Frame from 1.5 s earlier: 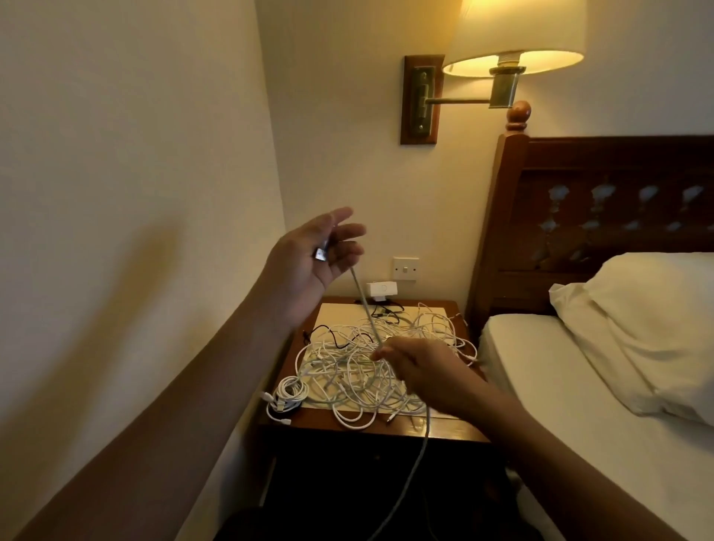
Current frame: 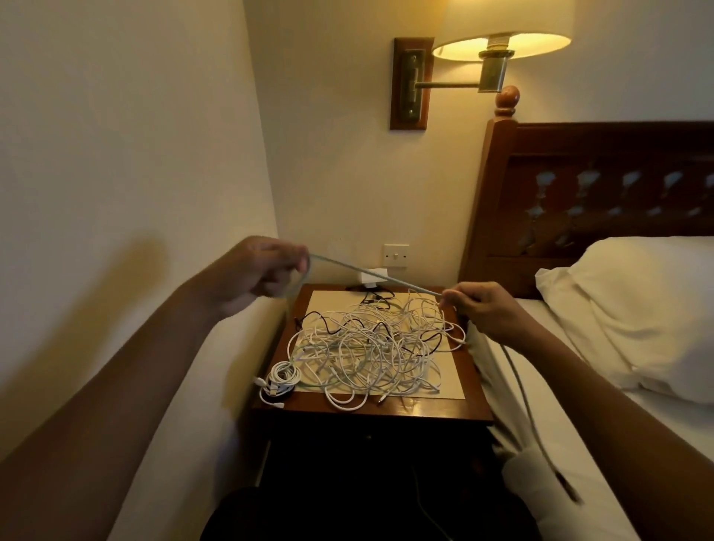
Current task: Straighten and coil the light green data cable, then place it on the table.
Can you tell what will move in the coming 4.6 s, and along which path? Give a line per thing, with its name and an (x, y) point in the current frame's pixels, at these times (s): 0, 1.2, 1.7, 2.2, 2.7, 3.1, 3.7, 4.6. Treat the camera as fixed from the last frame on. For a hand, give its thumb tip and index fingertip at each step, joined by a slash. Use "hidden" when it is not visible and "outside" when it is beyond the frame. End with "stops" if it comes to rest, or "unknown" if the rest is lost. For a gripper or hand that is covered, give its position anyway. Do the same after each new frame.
light green data cable: (379, 276) (376, 275) (377, 303) (338, 281) (335, 328) (375, 305) (364, 272) (371, 323)
left hand: (309, 251)/(302, 272) (347, 248)/(364, 253) (371, 292)/(376, 319) (291, 259)/(293, 279) (316, 322)/(300, 344) (370, 278)/(366, 300) (368, 276)/(372, 285) (362, 297)/(370, 306)
right hand: (445, 292)/(439, 308) (401, 324)/(389, 328) (393, 289)/(391, 295) (463, 327)/(458, 347) (488, 307)/(482, 330) (404, 354)/(399, 322) (360, 322)/(363, 335) (399, 310)/(389, 312)

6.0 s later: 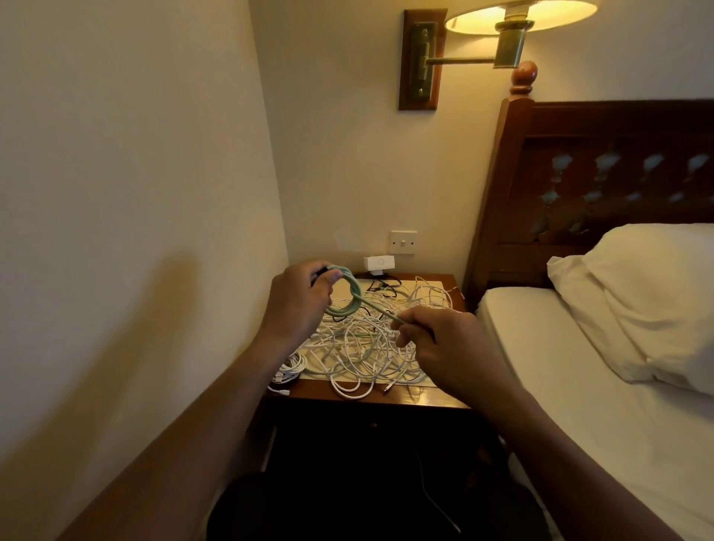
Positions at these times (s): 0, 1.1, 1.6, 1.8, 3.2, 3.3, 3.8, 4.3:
light green data cable: (345, 293) (388, 297) (382, 306) (382, 310) (373, 311) (378, 320) (386, 333) (372, 317)
left hand: (336, 267)/(343, 276) (372, 296)/(371, 289) (365, 288)/(365, 286) (367, 301)/(361, 305) (363, 279)/(371, 284) (372, 293)/(381, 298) (381, 317)/(387, 322) (370, 300)/(363, 310)
right hand: (409, 320)/(393, 321) (403, 298)/(392, 298) (383, 321)/(375, 326) (396, 328)/(387, 319) (401, 308)/(402, 299) (404, 309)/(405, 297) (403, 299)/(401, 284) (406, 316)/(397, 320)

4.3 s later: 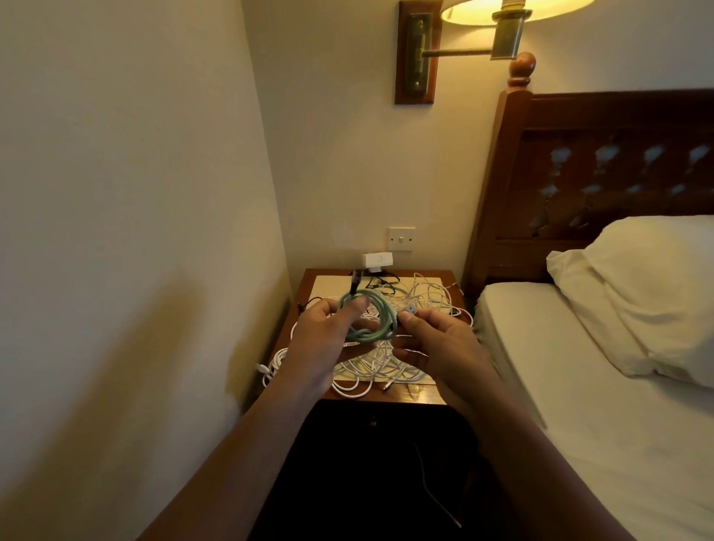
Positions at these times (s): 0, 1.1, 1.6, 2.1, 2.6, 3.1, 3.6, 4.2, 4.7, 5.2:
light green data cable: (369, 316) (366, 340) (376, 331) (377, 333) (377, 349) (372, 335) (370, 330) (388, 333) (373, 364) (375, 396)
left hand: (366, 299)/(360, 309) (354, 304)/(364, 310) (362, 310)/(382, 304) (370, 298)/(383, 307) (379, 321)/(384, 309) (369, 307)/(380, 314) (360, 316)/(377, 304) (370, 325)/(383, 322) (362, 346)/(376, 337) (371, 389)/(367, 357)
right hand: (404, 315)/(394, 319) (385, 329)/(377, 314) (379, 327)/(398, 311) (394, 313)/(391, 312) (395, 323)/(388, 312) (375, 336)/(378, 320) (372, 344)/(381, 325) (392, 332)/(397, 322) (399, 345)/(391, 337) (401, 383)/(400, 376)

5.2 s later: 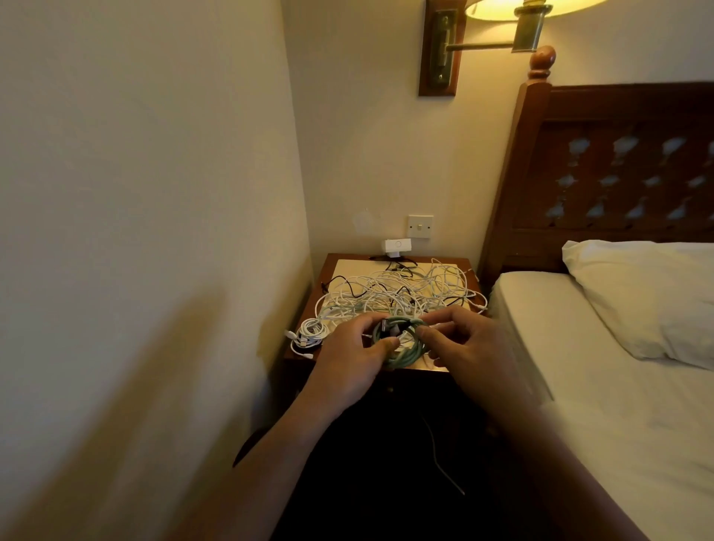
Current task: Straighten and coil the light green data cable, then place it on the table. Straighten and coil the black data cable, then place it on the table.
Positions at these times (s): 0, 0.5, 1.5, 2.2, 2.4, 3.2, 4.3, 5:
light green data cable: (398, 341) (392, 348) (388, 323) (337, 274) (329, 278) (336, 282) hidden (339, 259)
black data cable: (398, 268) (398, 268) (398, 268) (398, 268) (398, 268) (394, 272) (451, 172) (444, 179)
left hand: (395, 335)/(391, 311) (379, 337)/(387, 316) (381, 308)/(378, 287) (340, 260)/(335, 255) (333, 265)/(327, 261) (336, 259)/(334, 254) (412, 175)/(405, 159) (411, 181)/(412, 186)
right hand: (421, 329)/(421, 323) (396, 332)/(400, 332) (397, 298)/(395, 292) (406, 264)/(401, 258) (406, 248)/(402, 244) (398, 269)/(395, 269) (420, 134)/(412, 127) (468, 172)/(458, 181)

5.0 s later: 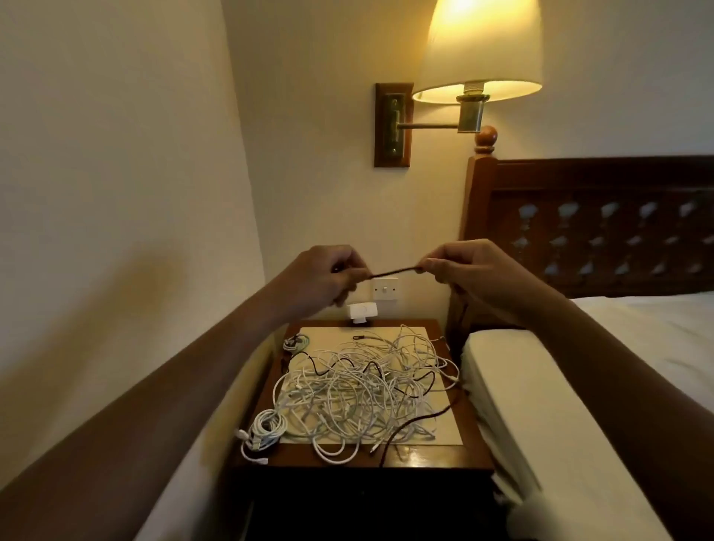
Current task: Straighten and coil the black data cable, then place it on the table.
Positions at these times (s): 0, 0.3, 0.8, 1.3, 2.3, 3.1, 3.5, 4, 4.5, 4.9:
black data cable: (402, 270) (413, 324) (375, 336) (370, 345) (396, 350) (369, 367) (336, 395) (343, 358) (353, 385) (344, 388)
left hand: (367, 272)/(368, 277) (318, 309)/(319, 317) (238, 291)/(240, 296) (227, 371)/(233, 381) (363, 368)/(362, 378) (342, 379)/(355, 386) (328, 337)/(341, 325) (314, 352)/(340, 363) (344, 374)/(359, 380) (338, 370)/(343, 386)
right hand: (426, 263)/(416, 271) (444, 318)/(444, 341) (464, 367)/(456, 382) (518, 324)/(501, 338) (404, 352)/(391, 357) (390, 370)/(378, 379) (335, 434)/(332, 434) (383, 376)/(369, 380) (354, 406)/(351, 412) (364, 386)/(351, 389)

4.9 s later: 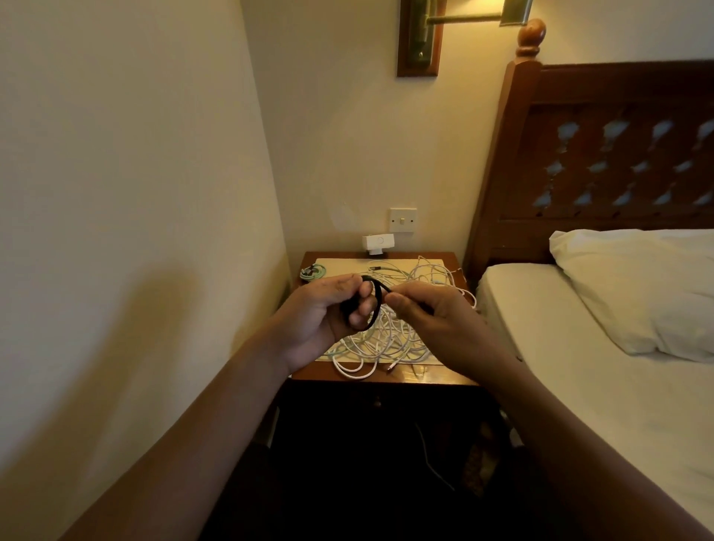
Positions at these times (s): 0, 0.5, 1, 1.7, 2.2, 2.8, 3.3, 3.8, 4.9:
black data cable: (370, 299) (377, 307) (352, 298) (386, 299) (390, 304) (326, 284) (381, 296) (391, 314) (382, 303)
left hand: (363, 282)/(369, 296) (361, 286)/(380, 299) (338, 281)/(350, 290) (362, 290)/(379, 298) (369, 291)/(391, 302) (307, 265)/(321, 270) (365, 276)/(381, 289) (380, 301)/(387, 292) (369, 309)/(364, 293)
right hand: (390, 298)/(377, 300) (386, 302)/(387, 314) (443, 300)/(434, 300) (423, 304)/(416, 301) (406, 309)/(387, 308) (420, 337)/(400, 332) (398, 300)/(386, 290) (398, 301)/(390, 293) (435, 300)/(417, 293)

